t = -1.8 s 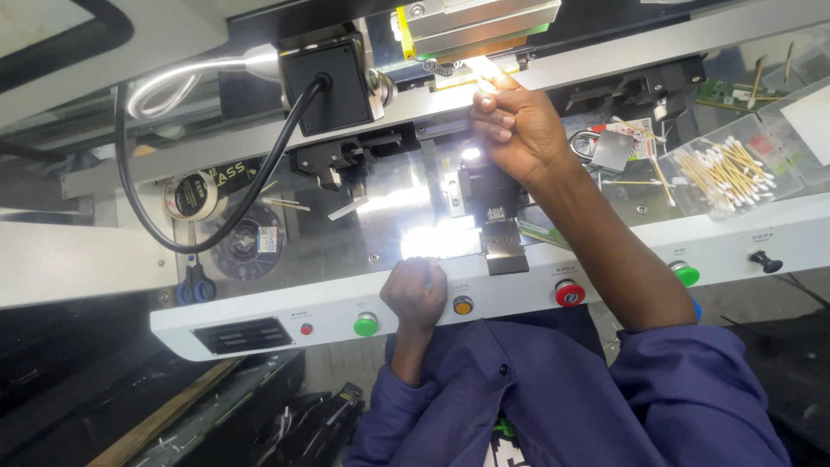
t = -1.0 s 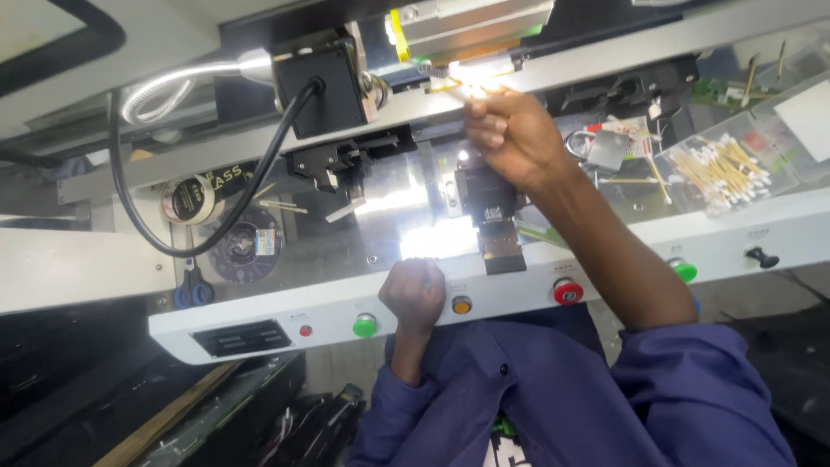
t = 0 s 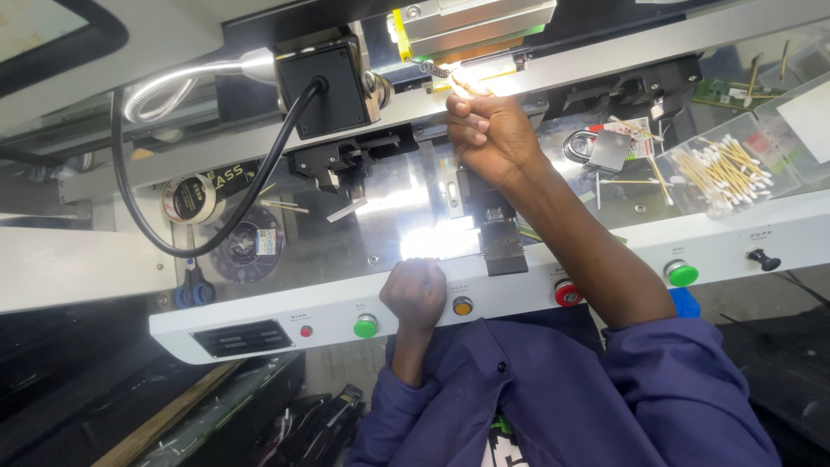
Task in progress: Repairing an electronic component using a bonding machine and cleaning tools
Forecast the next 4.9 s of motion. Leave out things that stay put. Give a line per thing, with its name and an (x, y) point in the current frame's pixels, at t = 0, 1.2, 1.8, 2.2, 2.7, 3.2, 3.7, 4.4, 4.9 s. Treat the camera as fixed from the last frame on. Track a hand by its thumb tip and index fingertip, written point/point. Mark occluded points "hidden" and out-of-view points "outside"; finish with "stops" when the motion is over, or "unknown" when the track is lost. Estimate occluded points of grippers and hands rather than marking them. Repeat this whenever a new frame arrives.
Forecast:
wooden cotton swab: (460, 84) (461, 87) outside outside outside (498, 79) (493, 77) (510, 75) (477, 82)
right hand: (458, 106)/(462, 84) (469, 115)/(452, 80) outside outside outside (509, 97)/(490, 66) (499, 97)/(484, 60) (509, 90)/(498, 51) (476, 101)/(469, 76)

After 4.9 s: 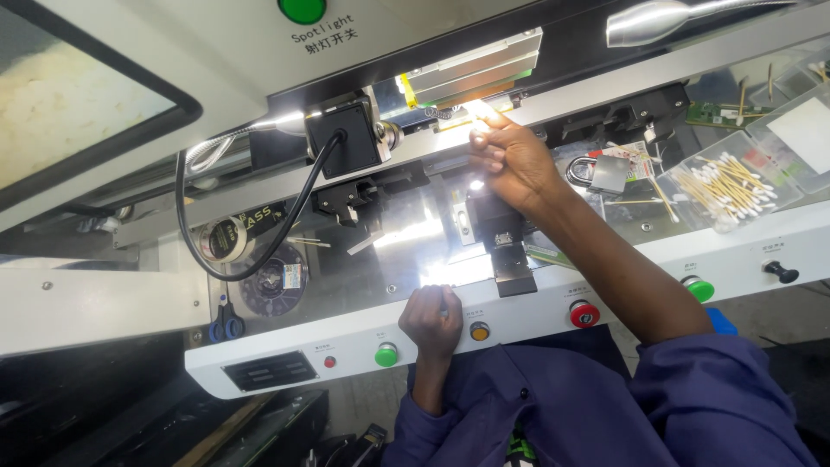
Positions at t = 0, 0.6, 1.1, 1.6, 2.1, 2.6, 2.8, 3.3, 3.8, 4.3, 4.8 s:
wooden cotton swab: (475, 118) (463, 126) (477, 115) (470, 120) (463, 124) (460, 124) (460, 123) (488, 116) (504, 111) stops
right hand: (475, 134)/(468, 113) (465, 135)/(452, 120) (479, 134)/(468, 108) (472, 138)/(469, 113) (461, 148)/(465, 122) (457, 149)/(460, 122) (455, 150)/(457, 123) (483, 139)/(479, 109) (503, 135)/(497, 95) stops

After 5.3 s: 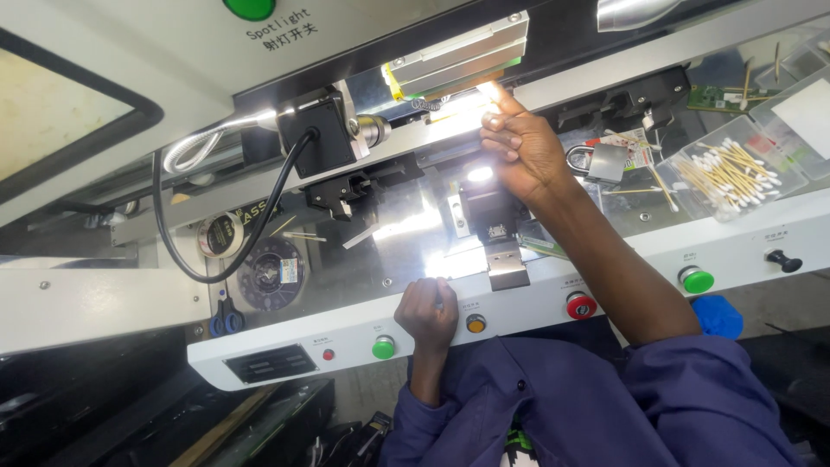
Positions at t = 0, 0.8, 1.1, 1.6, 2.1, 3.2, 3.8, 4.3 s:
wooden cotton swab: (489, 101) (454, 114) (448, 119) (443, 117) (462, 110) (458, 113) (448, 117) (482, 103)
right hand: (486, 125)/(482, 85) (452, 139)/(453, 109) (446, 141)/(446, 114) (444, 141)/(442, 116) (464, 131)/(462, 104) (460, 135)/(462, 108) (448, 141)/(447, 116) (487, 128)/(484, 86)

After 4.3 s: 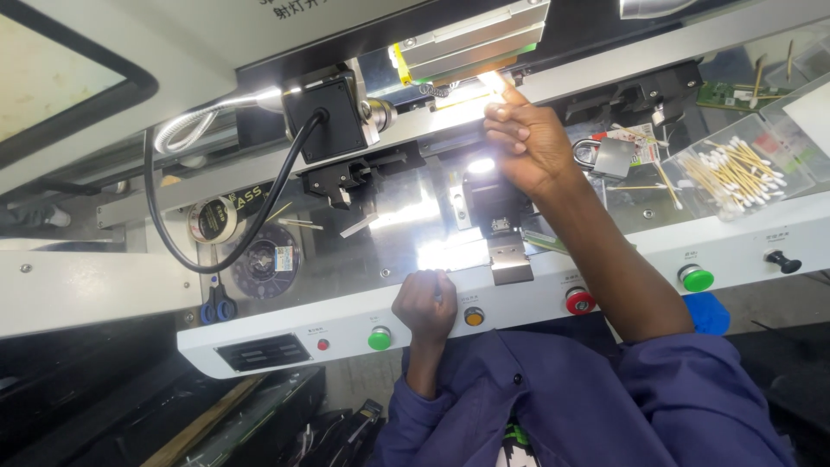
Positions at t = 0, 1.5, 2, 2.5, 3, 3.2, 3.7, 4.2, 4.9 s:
wooden cotton swab: (493, 91) outside (499, 95) (479, 98) (475, 100) (457, 106) (462, 106) (459, 106) (480, 99)
right hand: (498, 117)/(495, 73) outside (512, 111)/(489, 86) (484, 120)/(470, 86) (472, 125)/(469, 98) (458, 129)/(459, 103) (463, 127)/(462, 103) (460, 129)/(462, 103) (491, 133)/(484, 82)

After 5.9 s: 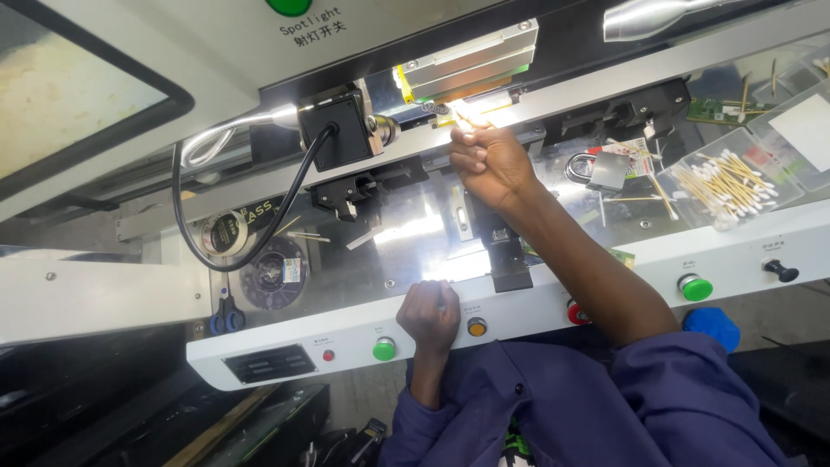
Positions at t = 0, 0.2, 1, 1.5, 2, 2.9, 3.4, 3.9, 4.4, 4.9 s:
wooden cotton swab: (460, 121) (475, 113) (463, 117) (485, 108) (525, 89) outside (671, 124) (496, 107) (479, 111) (465, 116)
right hand: (463, 141)/(458, 112) (474, 140)/(476, 110) (463, 143)/(464, 115) (487, 135)/(482, 99) (533, 118)/(525, 75) outside (688, 136)/(673, 108) (500, 125)/(483, 98) (478, 131)/(466, 106) (467, 141)/(459, 116)

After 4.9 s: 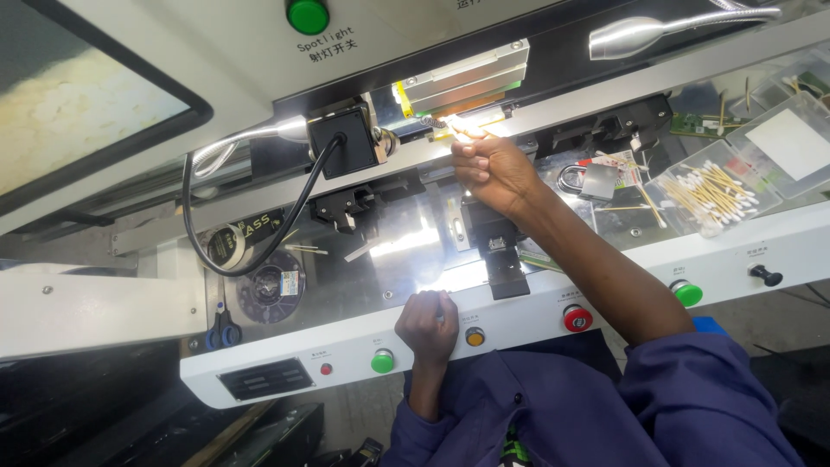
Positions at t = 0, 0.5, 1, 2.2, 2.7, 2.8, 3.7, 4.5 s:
wooden cotton swab: (458, 131) (472, 128) (478, 124) (505, 116) (820, 125) outside (690, 136) (453, 134)
right hand: (460, 154)/(451, 131) (479, 151)/(465, 121) (483, 148)/(468, 114) (508, 137)/(496, 100) (821, 139)/(815, 109) outside (708, 146)/(693, 127) (483, 143)/(457, 135)

